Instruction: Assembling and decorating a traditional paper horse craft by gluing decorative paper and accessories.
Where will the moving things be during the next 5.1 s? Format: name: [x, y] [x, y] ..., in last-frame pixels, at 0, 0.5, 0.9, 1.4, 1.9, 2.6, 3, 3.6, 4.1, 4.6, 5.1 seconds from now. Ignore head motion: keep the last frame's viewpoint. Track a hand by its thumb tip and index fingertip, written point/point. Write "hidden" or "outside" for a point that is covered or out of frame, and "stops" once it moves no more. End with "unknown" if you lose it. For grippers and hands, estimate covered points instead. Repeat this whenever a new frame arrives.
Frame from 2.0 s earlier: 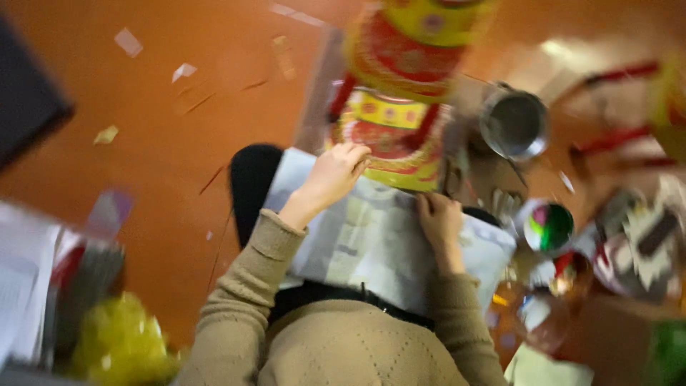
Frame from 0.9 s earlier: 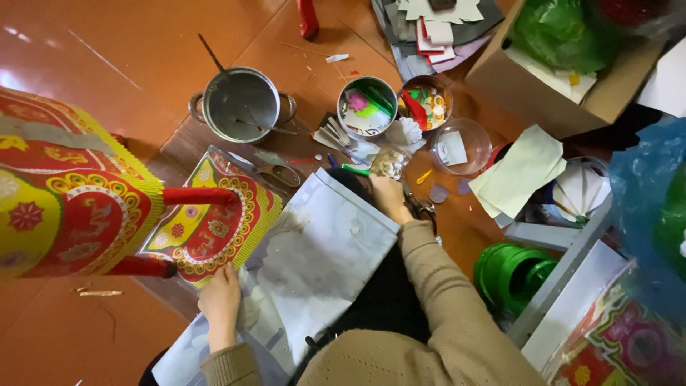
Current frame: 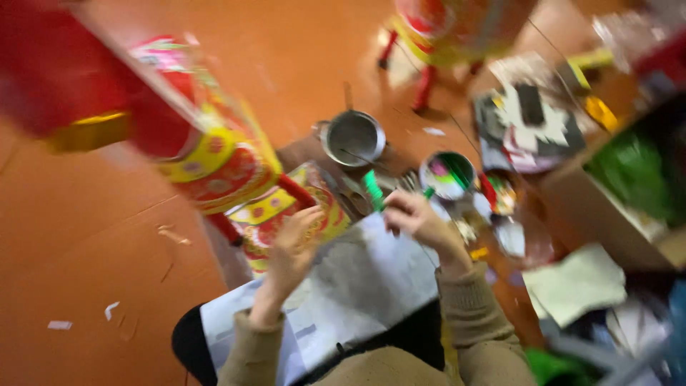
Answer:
green foil strip: [376, 193] [235, 214] [164, 175] [62, 126] [117, 110] [140, 107] [142, 111] [79, 122] [111, 111] [115, 107] [105, 108]
left hand: [320, 235]/[322, 212] [199, 237]/[202, 233] [78, 247]/[87, 237] outside outside [104, 87]/[103, 91] [112, 91]/[106, 92] [78, 100]/[59, 75] [110, 86]/[92, 84] [106, 165]/[85, 143] [113, 191]/[74, 172]
right hand: [387, 213]/[378, 209] [315, 191]/[306, 181] [321, 72]/[316, 72] outside [299, 19]/[298, 22] [157, 58]/[168, 64] [154, 65]/[170, 60] [139, 59]/[119, 61] [133, 60]/[123, 67] [151, 65]/[145, 72] [150, 71]/[140, 69]

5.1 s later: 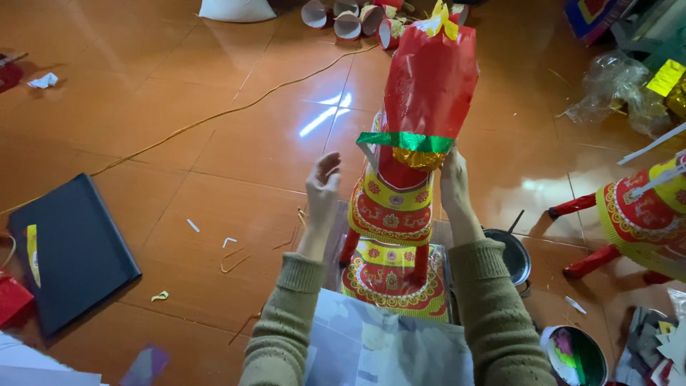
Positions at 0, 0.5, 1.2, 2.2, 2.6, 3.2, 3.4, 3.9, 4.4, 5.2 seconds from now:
green foil strip: [416, 142] [414, 148] [436, 152] [420, 139] [424, 139] [419, 139] [419, 141] hidden hidden hidden
left hand: [340, 177]/[336, 152] [347, 151]/[346, 148] [402, 144]/[403, 126] [375, 136]/[382, 119] [385, 141]/[403, 148] [375, 119]/[392, 116] [376, 112]/[390, 122] [225, 239]/[224, 231] [227, 376]/[228, 373] outside
right hand: [453, 138]/[432, 128] [454, 147]/[431, 140] [452, 173]/[450, 159] [469, 132]/[443, 123] [461, 136]/[439, 117] [453, 135]/[422, 126] [455, 132]/[424, 130] [429, 243]/[428, 239] [430, 293]/[423, 290] outside

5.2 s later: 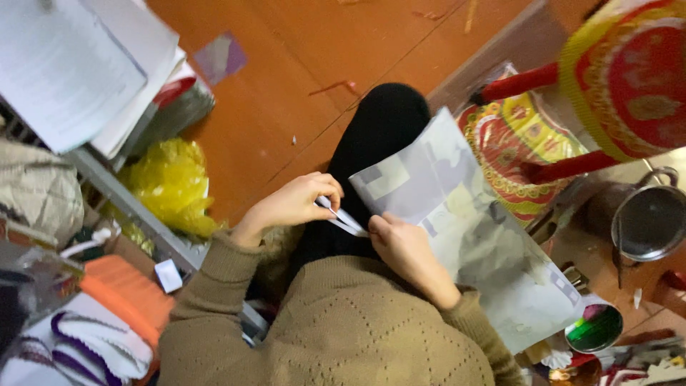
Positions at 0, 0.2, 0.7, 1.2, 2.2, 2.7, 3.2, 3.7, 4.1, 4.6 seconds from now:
white paper fringe tassel: [343, 219] [395, 216] [511, 192] [477, 163] [584, 189] [549, 180] [550, 175] outside outside outside
white paper fringe tassel: [350, 224] [408, 221] [554, 201] [629, 202] [663, 219] [627, 198] [632, 187] outside outside outside
left hand: [334, 219]/[329, 212] [400, 232]/[398, 223] [533, 198]/[537, 190] [512, 160]/[515, 156] [619, 205]/[635, 178] [604, 194]/[621, 171] [600, 183]/[619, 164] outside outside outside
right hand: [376, 236]/[375, 231] [421, 225]/[423, 220] [594, 210]/[601, 209] [653, 205]/[648, 203] outside [663, 212]/[656, 207] [630, 206]/[632, 195] outside outside outside

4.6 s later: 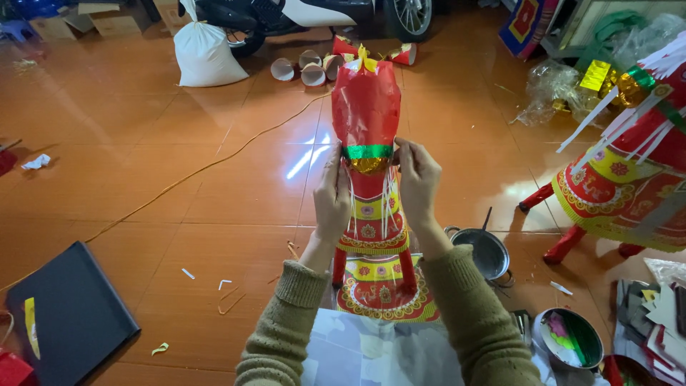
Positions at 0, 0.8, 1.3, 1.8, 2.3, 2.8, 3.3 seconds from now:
white paper fringe tassel: [350, 193] [347, 182] [344, 188] [343, 190] [342, 198] [335, 192] [345, 199]
white paper fringe tassel: [389, 193] [390, 183] [388, 187] [385, 187] [381, 188] [378, 188] [379, 181]
left hand: [344, 169]/[342, 143] [331, 166]/[331, 138] [333, 167]/[333, 141] [330, 168]/[333, 144] [330, 168]/[332, 141] [330, 170]/[333, 146] [343, 188]/[326, 162]
right hand: [401, 148]/[394, 139] [402, 155]/[393, 139] [394, 158]/[384, 141] [395, 167]/[382, 149] [395, 164]/[382, 147] [390, 162]/[377, 146] [382, 185]/[393, 163]

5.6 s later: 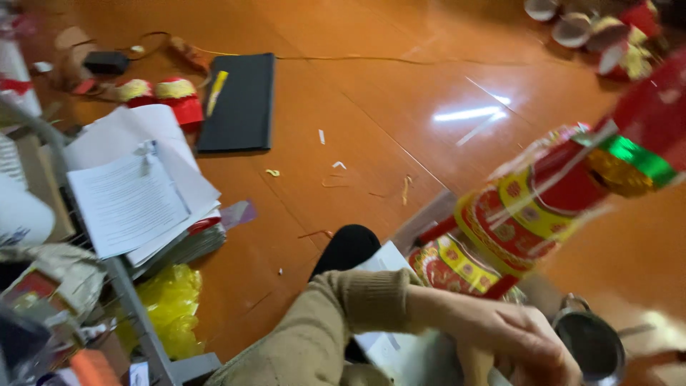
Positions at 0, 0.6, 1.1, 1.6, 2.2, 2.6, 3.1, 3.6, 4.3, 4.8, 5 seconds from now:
left hand: [552, 357]/outside [431, 299]/[423, 301] [439, 297]/[424, 291] [429, 298]/[416, 292] [427, 295]/[414, 289] [478, 329]/[487, 325] outside outside outside outside outside
right hand: [470, 342]/[479, 361] [451, 319]/[456, 314] outside outside outside outside outside outside outside outside outside

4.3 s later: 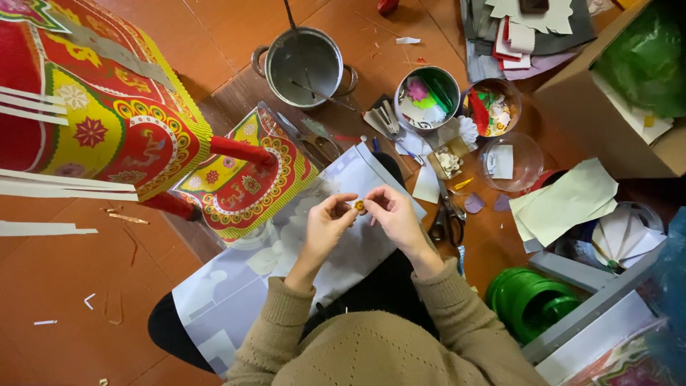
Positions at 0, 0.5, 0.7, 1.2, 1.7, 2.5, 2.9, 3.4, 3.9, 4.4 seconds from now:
small round gold paper ornament: [360, 206] [361, 201] [368, 196] [358, 201] [355, 206] [330, 198] [313, 209] [274, 215] [272, 212] [233, 174]
small round gold paper ornament: hidden hidden hidden hidden hidden [507, 104] [312, 201] [295, 68] [289, 74] [220, 156]
left hand: [358, 212]/[355, 196] [358, 208]/[355, 207] [350, 204]/[347, 205] [357, 206]/[356, 204] [360, 210]/[355, 211] [328, 199]/[328, 199] [315, 201]/[317, 203] [269, 217]/[267, 203] [267, 214]/[267, 206] [231, 182]/[223, 173]
right hand: [363, 202]/[365, 199] [364, 198]/[363, 200] [371, 192]/[369, 194] [361, 199]/[366, 203] [358, 205]/[356, 202] [515, 101]/[514, 97] [315, 199]/[307, 203] [297, 62]/[296, 63] [291, 73]/[289, 73] [233, 161]/[224, 161]

